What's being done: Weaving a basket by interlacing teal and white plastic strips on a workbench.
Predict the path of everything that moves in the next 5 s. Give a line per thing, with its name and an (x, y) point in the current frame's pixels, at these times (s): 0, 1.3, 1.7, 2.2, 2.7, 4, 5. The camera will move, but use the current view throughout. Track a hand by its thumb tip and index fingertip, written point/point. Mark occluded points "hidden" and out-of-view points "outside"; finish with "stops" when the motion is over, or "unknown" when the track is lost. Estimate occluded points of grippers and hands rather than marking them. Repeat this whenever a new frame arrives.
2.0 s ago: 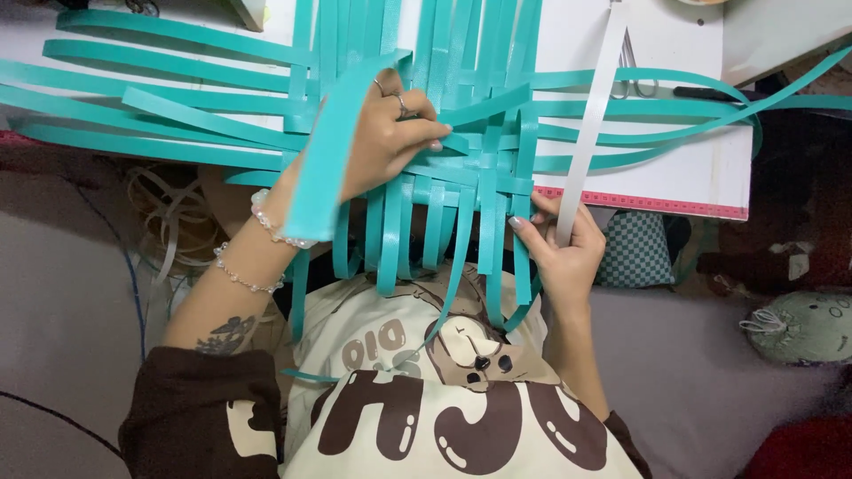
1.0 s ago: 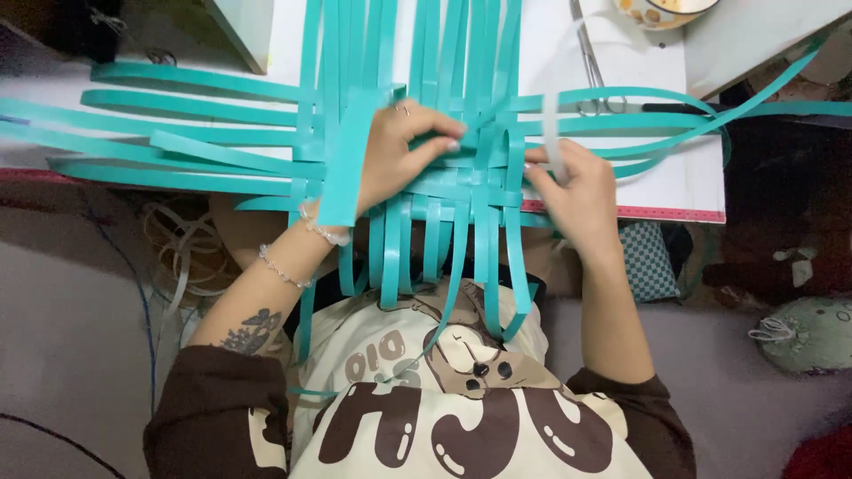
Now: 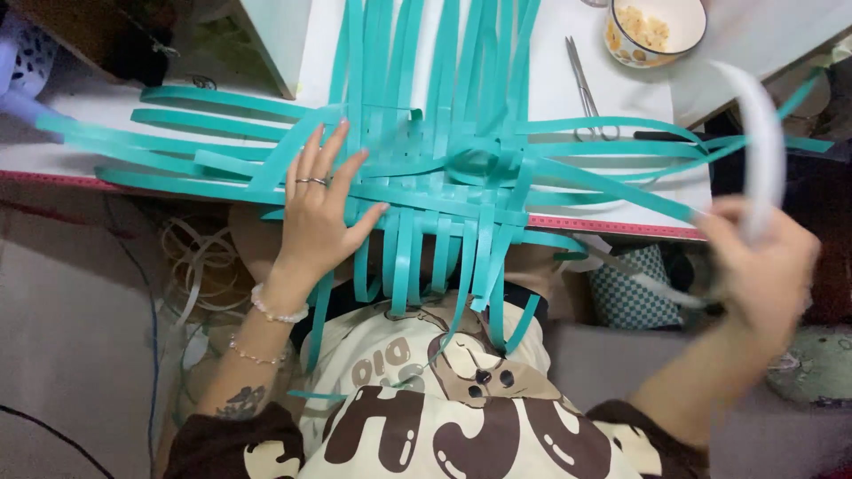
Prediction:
white plastic strip: (759, 213) (550, 77) (540, 84) (565, 97) (563, 82) (676, 71) (530, 126)
left hand: (388, 203)/(368, 153) (512, 152)/(513, 92) (509, 163)/(525, 164) (530, 127)/(514, 101) (521, 123)/(530, 119) (524, 129)/(535, 128) (519, 121)/(516, 120)
right hand: (703, 217)/(712, 208) (556, 82)/(552, 84) (545, 90)/(540, 99) (559, 81)/(554, 87) (561, 83)/(556, 86) (682, 70)/(683, 57) (537, 131)/(543, 128)

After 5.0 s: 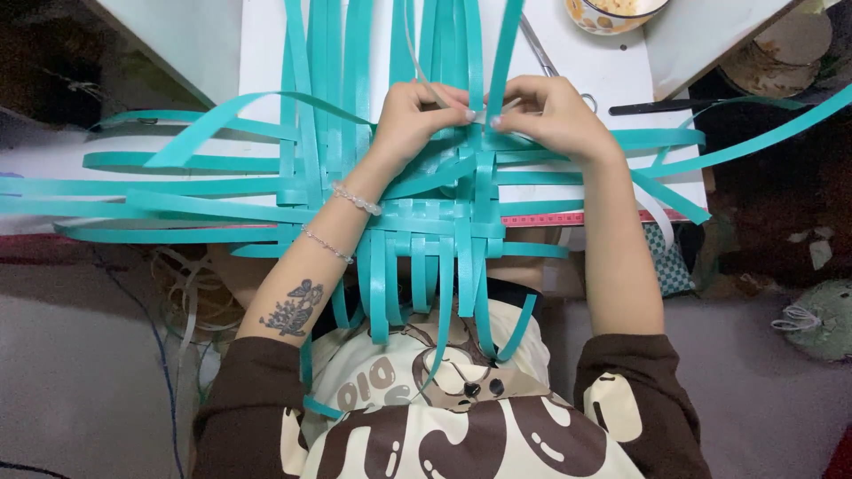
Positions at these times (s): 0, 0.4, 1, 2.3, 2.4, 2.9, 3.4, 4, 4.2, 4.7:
white plastic strip: (485, 118) (475, 113) (475, 100) (471, 118) (471, 122) (464, 111) (471, 102) (440, 98) stops
left hand: (472, 114)/(469, 113) (469, 107)/(469, 104) (450, 101)/(435, 50) (455, 109)/(444, 99) (454, 116)/(448, 97) (464, 106)/(442, 77) (449, 106)/(449, 108) (438, 98)/(442, 57) (438, 109)/(383, 33) (433, 104)/(377, 34)
right hand: (491, 123)/(498, 119) (471, 90)/(477, 95) (477, 96)/(484, 90) (473, 116)/(477, 80) (474, 117)/(480, 84) (462, 117)/(476, 87) (468, 93)/(472, 79) (448, 115)/(467, 80) (447, 113)/(470, 81) (454, 110)/(466, 78)

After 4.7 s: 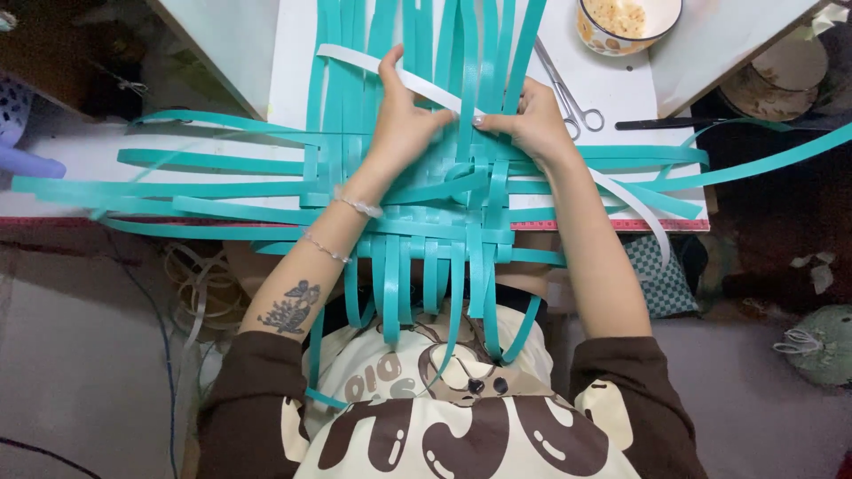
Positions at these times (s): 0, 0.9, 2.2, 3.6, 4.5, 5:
left hand: (452, 113)/(404, 48) (440, 97)/(372, 32) (440, 87)/(408, 71) (439, 126)/(428, 93) (388, 89)/(396, 73) (375, 145)/(424, 154)
right hand: (472, 120)/(484, 91) (457, 99)/(478, 72) (478, 106)/(479, 84) (464, 91)/(486, 58) (465, 93)/(485, 64) (468, 91)/(487, 65)

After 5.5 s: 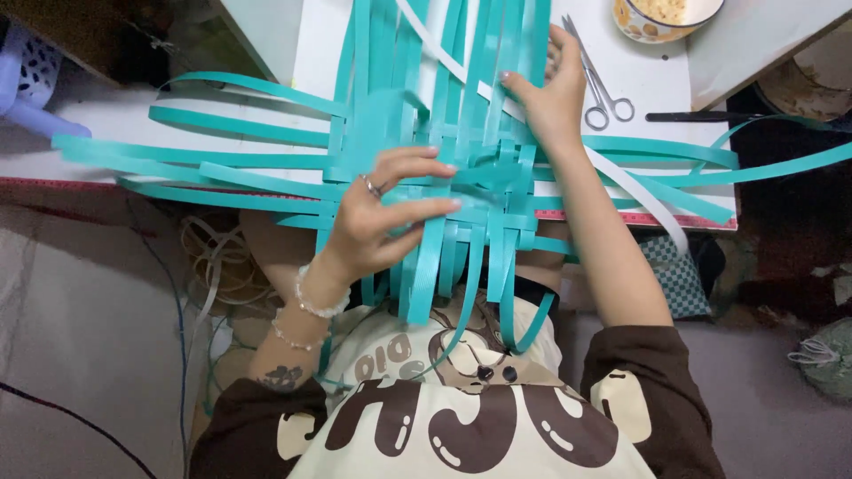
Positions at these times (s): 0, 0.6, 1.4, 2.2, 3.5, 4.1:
left hand: (428, 203)/(456, 205) (429, 223)/(459, 188) (430, 242)/(430, 236) (436, 240)/(451, 216) (435, 214)/(441, 176) (436, 241)/(438, 220)
right hand: (504, 72)/(548, 28) (447, 232)/(449, 235) (456, 166)/(465, 181) (456, 214)/(460, 207) (445, 197)/(447, 203) (454, 163)/(465, 174)

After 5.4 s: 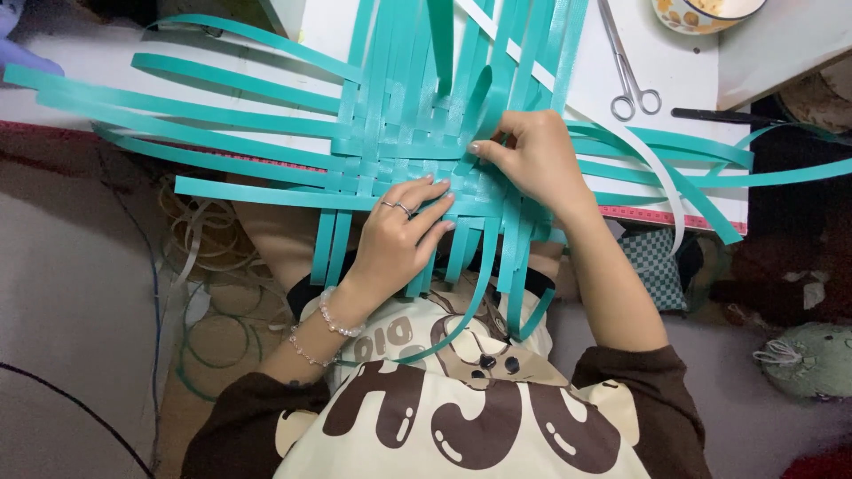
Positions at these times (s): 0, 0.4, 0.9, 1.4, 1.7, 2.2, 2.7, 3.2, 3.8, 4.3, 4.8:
white plastic strip: (542, 76) (542, 76) (542, 76) (542, 76) (542, 76) (542, 76) (539, 72) (495, 78) (507, 58) (498, 66) (493, 60)
woven teal strip basket base: (437, 157) (437, 160) (439, 157) (444, 156) (444, 155) (449, 157) (444, 150) (452, 155) (450, 156) (456, 159) (457, 156)
left hand: (452, 218)/(456, 198) (452, 219)/(456, 200) (454, 222)/(453, 196) (466, 250)/(455, 194) (462, 249)/(455, 187) (468, 223)/(471, 186) (485, 42)/outside (482, 65)/(468, 64) (452, 51)/(458, 49) (481, 70)/(474, 55) (473, 78)/(471, 68)
right hand: (478, 145)/(489, 144) (462, 166)/(478, 163) (465, 158)/(471, 166) (468, 162)/(468, 161) (468, 161)/(467, 160) (576, 150)/(551, 144) outside (492, 70)/(487, 55) (506, 47)/(502, 52) (516, 50)/(500, 31) (497, 57)/(517, 33)

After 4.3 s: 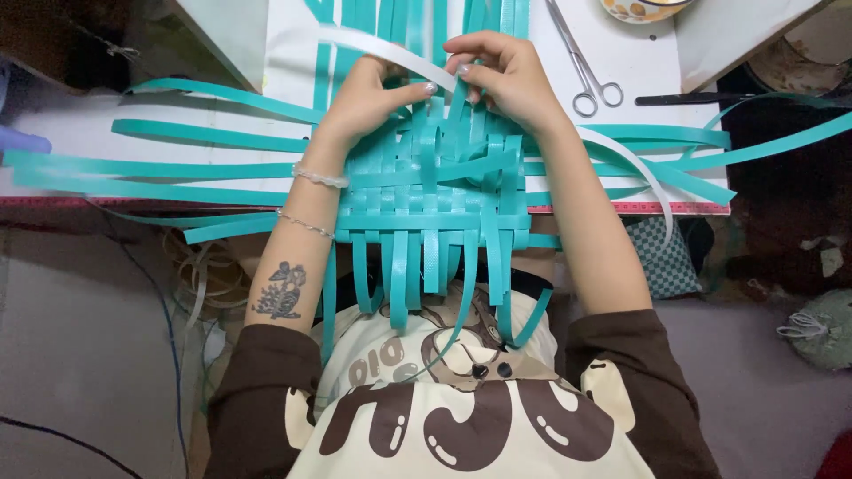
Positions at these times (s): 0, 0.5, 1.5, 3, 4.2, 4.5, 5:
white plastic strip: (450, 82) (445, 77) (456, 79) (447, 20) (432, 97) (431, 97) (419, 81)
left hand: (434, 89)/(425, 75) (427, 97)/(424, 87) (441, 102)/(448, 99) (411, 69)/(411, 61) (367, 42)/(348, 9) (374, 75)/(396, 48) (372, 42)/(343, 30)
right hand: (463, 66)/(445, 50) (447, 74)/(462, 49) (453, 70)/(443, 40) (454, 12)/(444, 5) (441, 80)/(427, 98) (419, 89)/(434, 104) (418, 91)/(434, 99)

